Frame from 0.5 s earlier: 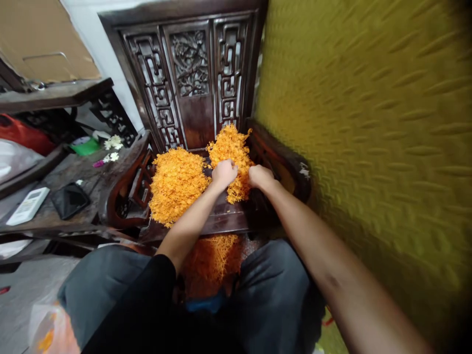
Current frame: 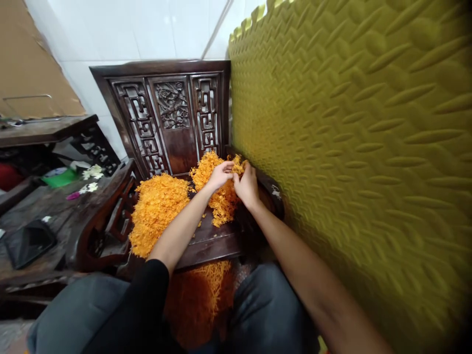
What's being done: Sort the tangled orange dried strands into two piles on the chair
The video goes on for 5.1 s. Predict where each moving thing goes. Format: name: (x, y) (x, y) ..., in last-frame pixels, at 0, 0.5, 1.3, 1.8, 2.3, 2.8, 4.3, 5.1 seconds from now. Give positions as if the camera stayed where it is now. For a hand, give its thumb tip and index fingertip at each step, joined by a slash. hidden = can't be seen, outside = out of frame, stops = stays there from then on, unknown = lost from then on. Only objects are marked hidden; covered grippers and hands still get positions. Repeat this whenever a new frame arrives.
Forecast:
bunch of tangled orange strands: (237, 166) (238, 168) (240, 190) (197, 202) (135, 221) (149, 214) (150, 223) (150, 215)
left hand: (233, 175)/(236, 164) (232, 202)/(219, 180) (227, 200)/(227, 195) (208, 203)/(201, 184) (135, 193)/(140, 184) (147, 195)/(148, 186) (165, 217)/(162, 220) (154, 207)/(150, 188)
right hand: (238, 174)/(245, 162) (249, 169)/(243, 160) (252, 155)/(256, 151) (203, 186)/(205, 177) (205, 184)/(203, 180) (162, 206)/(158, 185) (156, 197)/(158, 198) (153, 203)/(159, 201)

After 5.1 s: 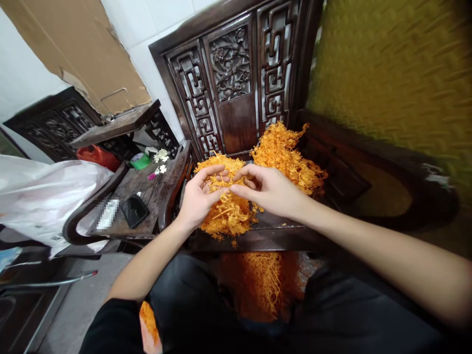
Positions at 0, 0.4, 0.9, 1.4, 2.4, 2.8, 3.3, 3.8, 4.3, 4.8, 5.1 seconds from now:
bunch of tangled orange strands: (227, 200) (222, 205) (227, 205) (222, 211) (223, 218) (221, 192) (222, 184) (228, 185) (223, 189) (232, 177) (227, 178)
left hand: (232, 191)/(223, 169) (226, 190)/(213, 160) (235, 192)/(226, 161) (236, 193)/(231, 164) (243, 199)/(234, 169) (217, 175)/(206, 173) (222, 187)/(208, 166) (231, 189)/(214, 162) (227, 204)/(213, 154) (228, 180)/(210, 169) (223, 176)/(208, 165)
right hand: (231, 186)/(234, 184) (253, 218)/(255, 213) (240, 175)/(247, 184) (260, 171)/(249, 176) (256, 143)/(253, 151) (246, 159)/(253, 162) (256, 171)/(257, 169) (243, 173)/(262, 190) (237, 182)/(262, 198) (240, 166)/(247, 172) (244, 161)/(242, 166)

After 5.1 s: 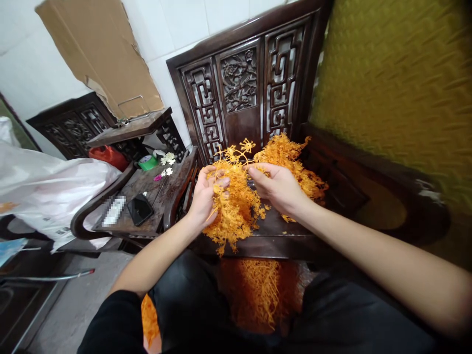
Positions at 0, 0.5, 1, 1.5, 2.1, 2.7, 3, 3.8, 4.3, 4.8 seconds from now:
bunch of tangled orange strands: (232, 182) (221, 194) (220, 205) (226, 217) (234, 205) (237, 200) (232, 216) (230, 231) (235, 223) (232, 218)
left hand: (229, 180)/(215, 169) (229, 183)/(208, 175) (232, 192)/(211, 183) (241, 208)/(222, 193) (243, 189)/(246, 185) (234, 185)/(234, 191) (241, 203)/(241, 207) (246, 236)/(240, 237) (245, 225)/(238, 228) (241, 220)/(234, 221)
right hand: (249, 167)/(246, 172) (279, 142)/(281, 160) (269, 150)/(278, 163) (265, 155)/(278, 168) (256, 168)/(250, 176) (247, 184)/(251, 197) (266, 168)/(257, 167) (256, 183)/(270, 190) (250, 181)/(261, 192) (248, 174)/(259, 186)

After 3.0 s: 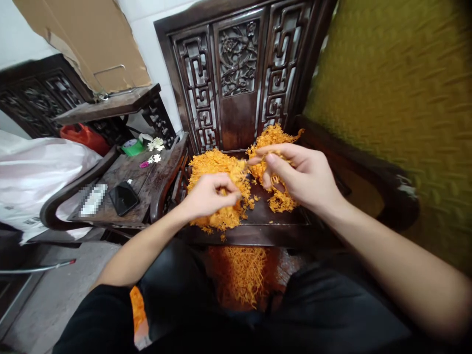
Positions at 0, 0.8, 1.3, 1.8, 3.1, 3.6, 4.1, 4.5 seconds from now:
bunch of tangled orange strands: (225, 206) (223, 222) (228, 213) (225, 208) (223, 223) (235, 228) (228, 228) (227, 233)
left hand: (235, 193)/(234, 197) (239, 227)/(232, 227) (238, 216)/(230, 218) (234, 210)/(226, 212) (229, 232)/(225, 235) (242, 242)/(241, 241) (251, 210)/(247, 221) (252, 230)/(257, 226)
right hand: (265, 156)/(255, 154) (253, 172)/(265, 180) (246, 170)/(256, 182) (244, 162)/(254, 176) (231, 198)/(240, 201) (251, 177)/(262, 180) (241, 195)/(253, 199) (270, 161)/(275, 162)

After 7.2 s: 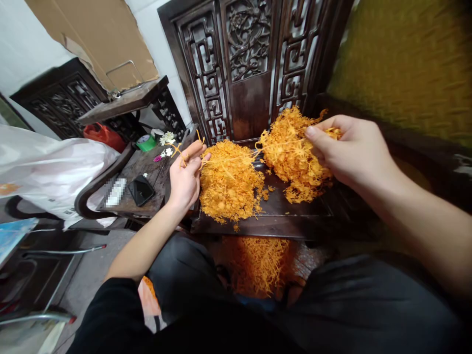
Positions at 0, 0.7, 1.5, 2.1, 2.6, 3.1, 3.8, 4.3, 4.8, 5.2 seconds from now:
bunch of tangled orange strands: (210, 172) (240, 203) (217, 205) (235, 211) (239, 196) (247, 191) (225, 177) (233, 204) (233, 188) (247, 193)
left hand: (205, 156)/(202, 146) (268, 181)/(261, 176) (240, 175)/(230, 155) (252, 197)/(241, 167) (237, 172)/(233, 160) (244, 175)/(238, 164) (211, 162)/(204, 157) (235, 168)/(227, 162) (221, 160)/(214, 155) (239, 175)/(232, 158)
right hand: (302, 132)/(310, 138) (253, 165)/(266, 171) (281, 145)/(284, 151) (298, 122)/(299, 130) (249, 176)/(253, 177) (240, 184)/(242, 174) (281, 155)/(274, 161) (246, 175)/(251, 180) unknown

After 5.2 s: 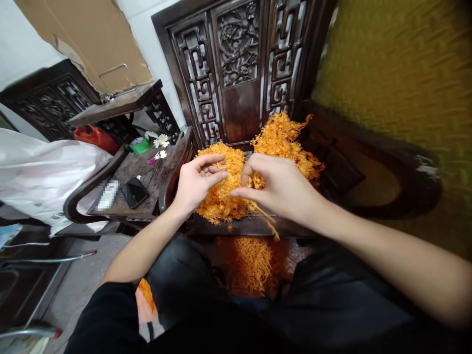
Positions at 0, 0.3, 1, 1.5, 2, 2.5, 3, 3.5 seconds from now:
bunch of tangled orange strands: (237, 193) (240, 188) (236, 193) (232, 191) (218, 193) (221, 170) (234, 165) (243, 155)
left hand: (230, 176)/(224, 160) (235, 176)/(228, 154) (236, 180)/(229, 161) (236, 179)/(228, 163) (217, 167)/(209, 163) (220, 154)/(215, 148) (241, 173)/(236, 138) (240, 181)/(233, 158)
right hand: (231, 193)/(242, 188) (232, 180)/(232, 178) (227, 181)/(221, 163) (234, 169)/(237, 173) (269, 142)/(275, 145) (229, 203)/(243, 208) (233, 180)/(227, 179) (237, 169)/(235, 168)

